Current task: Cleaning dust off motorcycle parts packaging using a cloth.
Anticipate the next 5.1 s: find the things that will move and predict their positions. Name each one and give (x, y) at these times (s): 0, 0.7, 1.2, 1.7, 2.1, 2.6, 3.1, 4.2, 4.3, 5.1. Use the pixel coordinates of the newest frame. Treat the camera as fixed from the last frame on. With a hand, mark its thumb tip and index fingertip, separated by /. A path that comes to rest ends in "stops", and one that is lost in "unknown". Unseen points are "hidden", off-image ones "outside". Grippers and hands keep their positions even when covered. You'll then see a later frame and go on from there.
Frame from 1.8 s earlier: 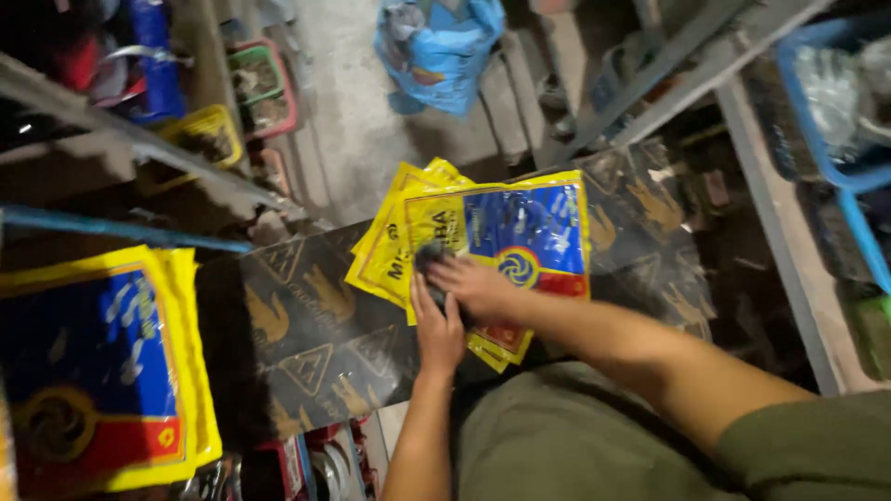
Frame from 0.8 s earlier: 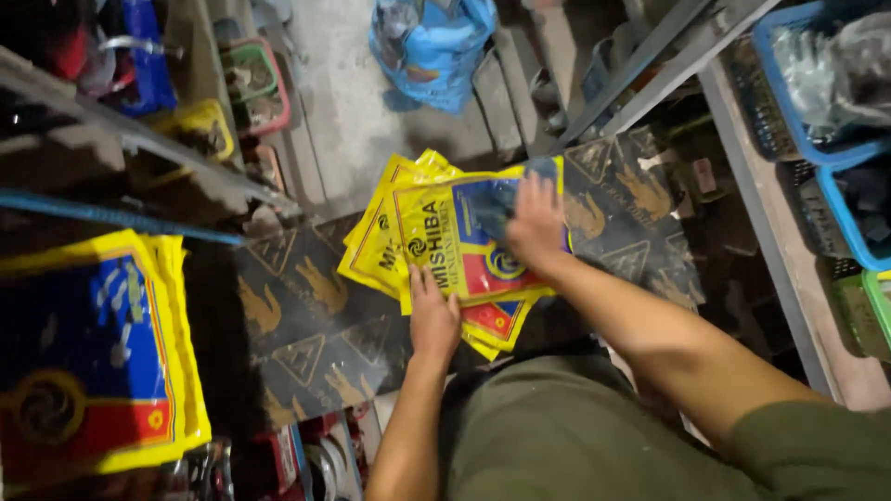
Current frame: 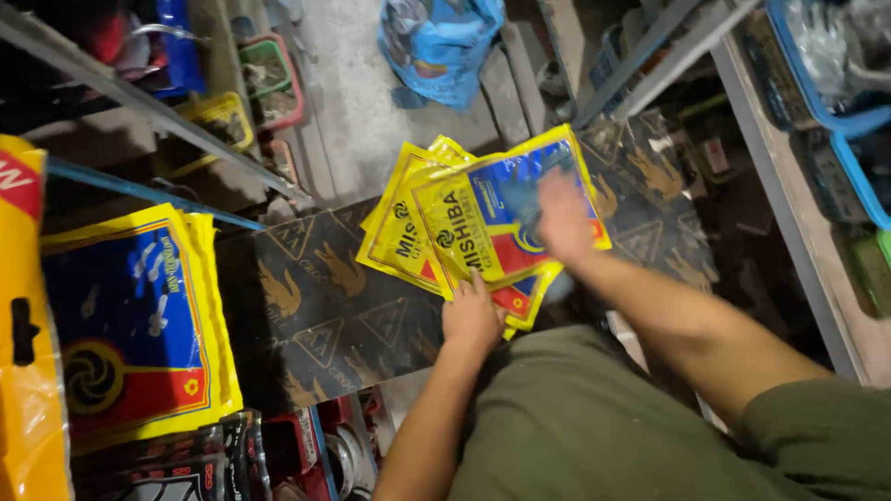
dark blue-grey cloth: (537, 206) (492, 236) (528, 169) (530, 246) (477, 251) (426, 215) (536, 168) (506, 218) (531, 196) (518, 181)
yellow Mishiba parts packet: (512, 216) (512, 215) (502, 218) (509, 211) (514, 211) (517, 201) (503, 206) (502, 208) (520, 190) (502, 247)
left hand: (504, 312)/(471, 273) (494, 307)/(466, 280) (493, 303)/(461, 273) (496, 300)/(462, 274) (495, 304)/(472, 292) (495, 305)/(473, 285) (475, 279)/(459, 259) (462, 267)/(453, 248) (463, 268)/(457, 252) (465, 322)/(461, 288)
right hand: (545, 207)/(540, 177) (505, 244)/(487, 219) (545, 180)/(538, 145) (548, 242)/(533, 218) (493, 272)/(468, 249) (443, 221)/(421, 201) (554, 191)/(541, 153) (525, 226)/(501, 193) (546, 211)/(533, 174) (534, 198)/(528, 161)

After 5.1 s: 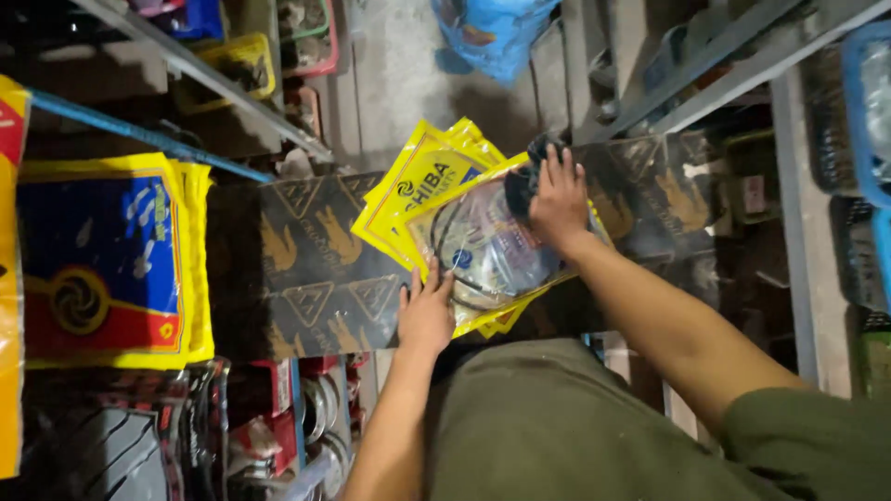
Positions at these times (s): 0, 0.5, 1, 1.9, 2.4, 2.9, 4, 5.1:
dark blue-grey cloth: (529, 178) (415, 234) (514, 178) (531, 249) (511, 279) (492, 275) (484, 275) (413, 239)
yellow Mishiba parts packet: (498, 244) (507, 227) (508, 240) (511, 237) (515, 223) (508, 236) (495, 231) (495, 244)
left hand: (445, 311)/(449, 276) (447, 306)/(446, 282) (461, 305)/(434, 257) (441, 318)/(450, 272) (459, 303)/(452, 266) (436, 283)/(433, 282) (466, 309)/(451, 271) (464, 315)/(455, 303)
right hand: (542, 198)/(544, 160) (436, 251)/(418, 237) (525, 203)/(521, 168) (536, 271)/(547, 238) (532, 312)/(516, 282) (507, 308)/(487, 287) (505, 323)/(479, 276) (436, 237)/(421, 232)

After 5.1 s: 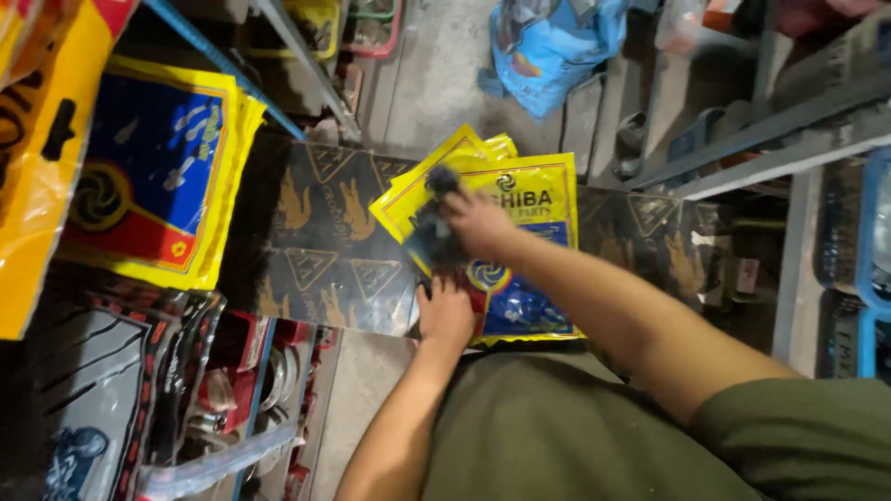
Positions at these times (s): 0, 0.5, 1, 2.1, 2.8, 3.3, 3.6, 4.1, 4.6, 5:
dark blue-grey cloth: (439, 223) (526, 206) (504, 282) (496, 267) (509, 292) (477, 193) (488, 276) (495, 191) (523, 302) (488, 180)
left hand: (466, 306)/(460, 294) (504, 292)/(476, 242) (502, 330)/(521, 292) (486, 287)/(503, 276) (501, 308)/(510, 294) (488, 206)/(487, 204) (504, 303)/(507, 274) (497, 202)/(498, 196) (517, 310)/(525, 306) (499, 200)/(499, 189)
right hand: (461, 226)/(448, 217) (544, 217)/(536, 200) (560, 277)/(548, 252) (550, 276)/(544, 253) (550, 275)/(544, 252) (550, 279)/(544, 253) (551, 280)/(543, 252) (556, 283)/(544, 254) stops

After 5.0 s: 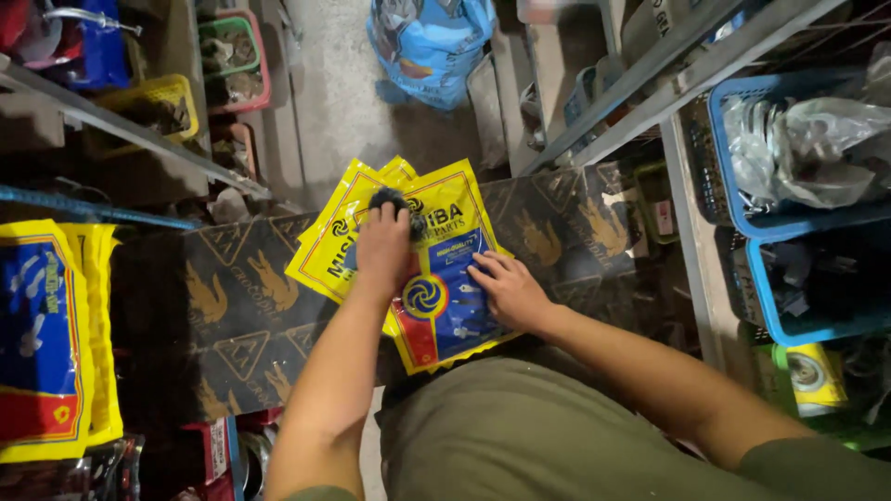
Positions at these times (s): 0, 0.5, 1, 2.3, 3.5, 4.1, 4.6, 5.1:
dark blue-grey cloth: (387, 216) (468, 204) (365, 272) (458, 261) (457, 210) (456, 213) (472, 267) (473, 298)
yellow Mishiba parts packet: (439, 264) (433, 267) (432, 262) (431, 261) (436, 266) (432, 253) (417, 244) (419, 242)
left hand: (406, 232)/(401, 221) (474, 222)/(479, 218) (376, 313)/(376, 277) (465, 263)/(462, 264) (430, 308)/(392, 267) (434, 300)/(396, 261) stops
right hand: (492, 295)/(469, 268) (493, 299)/(473, 276) (489, 296)/(467, 269) (471, 270)/(459, 247) (462, 230)/(450, 210) (458, 228)/(446, 213) (481, 276)/(470, 253) (483, 312)/(467, 287)

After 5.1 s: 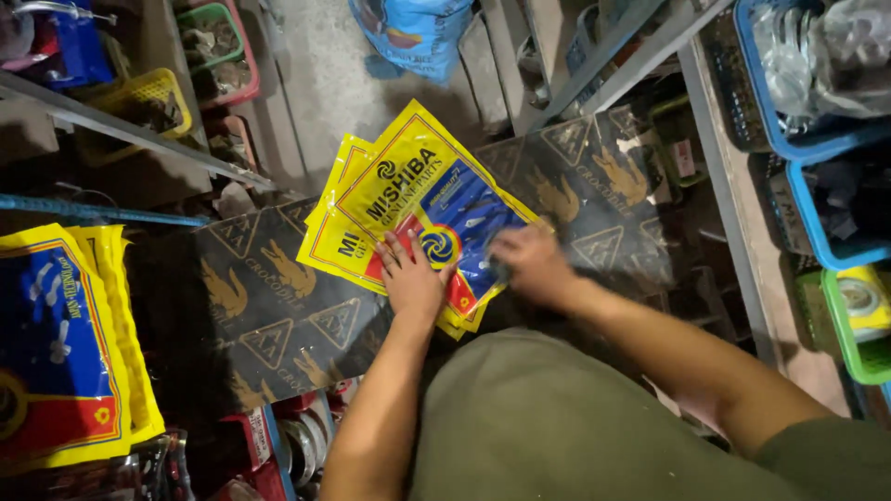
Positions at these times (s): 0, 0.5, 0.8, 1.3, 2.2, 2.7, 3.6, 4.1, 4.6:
dark blue-grey cloth: (498, 260) (512, 261) (491, 232) (488, 259) (413, 175) (404, 187) (452, 237) (446, 283) (389, 253)
yellow Mishiba parts packet: (436, 212) (440, 212) (440, 213) (444, 218) (448, 244) (447, 245) (444, 246) (452, 243) (449, 241)
left hand: (454, 268)/(411, 232) (453, 270)/(409, 235) (455, 269)/(415, 237) (458, 275)/(418, 241) (461, 298)/(413, 276) stops
right hand: (511, 273)/(491, 249) (519, 279)/(512, 258) (505, 249)/(483, 221) (509, 281)/(484, 260) (429, 187)/(412, 169) (412, 195)/(400, 186) (463, 248)/(449, 233) (467, 293)/(448, 286) (413, 263)/(390, 258)

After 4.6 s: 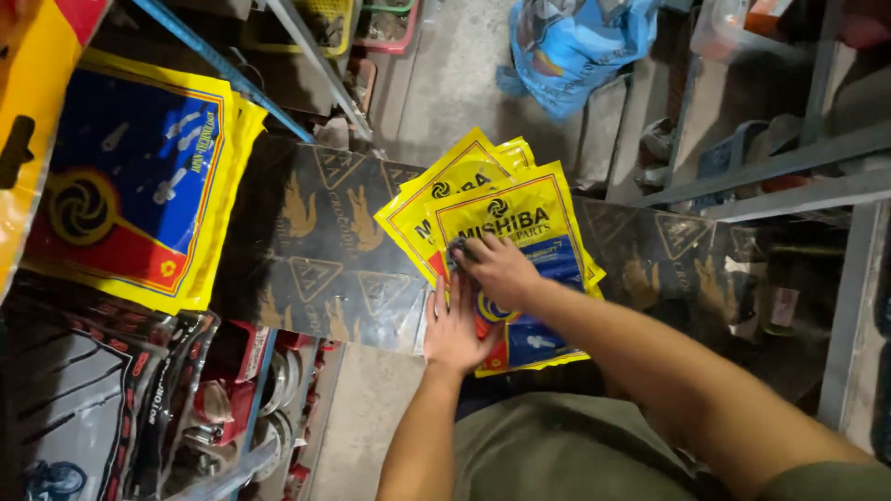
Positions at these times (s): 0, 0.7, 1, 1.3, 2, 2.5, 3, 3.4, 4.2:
dark blue-grey cloth: (459, 250) (543, 241) (507, 334) (522, 233) (443, 240) (541, 243) (531, 235) (447, 257) (530, 321)
left hand: (504, 330)/(469, 282) (480, 340)/(461, 284) (489, 337)/(466, 276) (485, 331)/(466, 284) (476, 325)/(460, 283) (491, 333)/(458, 287) (486, 341)/(455, 288) (477, 343)/(452, 290) (485, 335)/(451, 284)
right hand: (476, 271)/(458, 256) (550, 260)/(542, 231) (511, 346)/(503, 324) (531, 255)/(524, 221) (451, 256)/(438, 242) (544, 267)/(536, 237) (543, 241)/(540, 233) (462, 265)/(454, 253) (543, 326)/(531, 318)

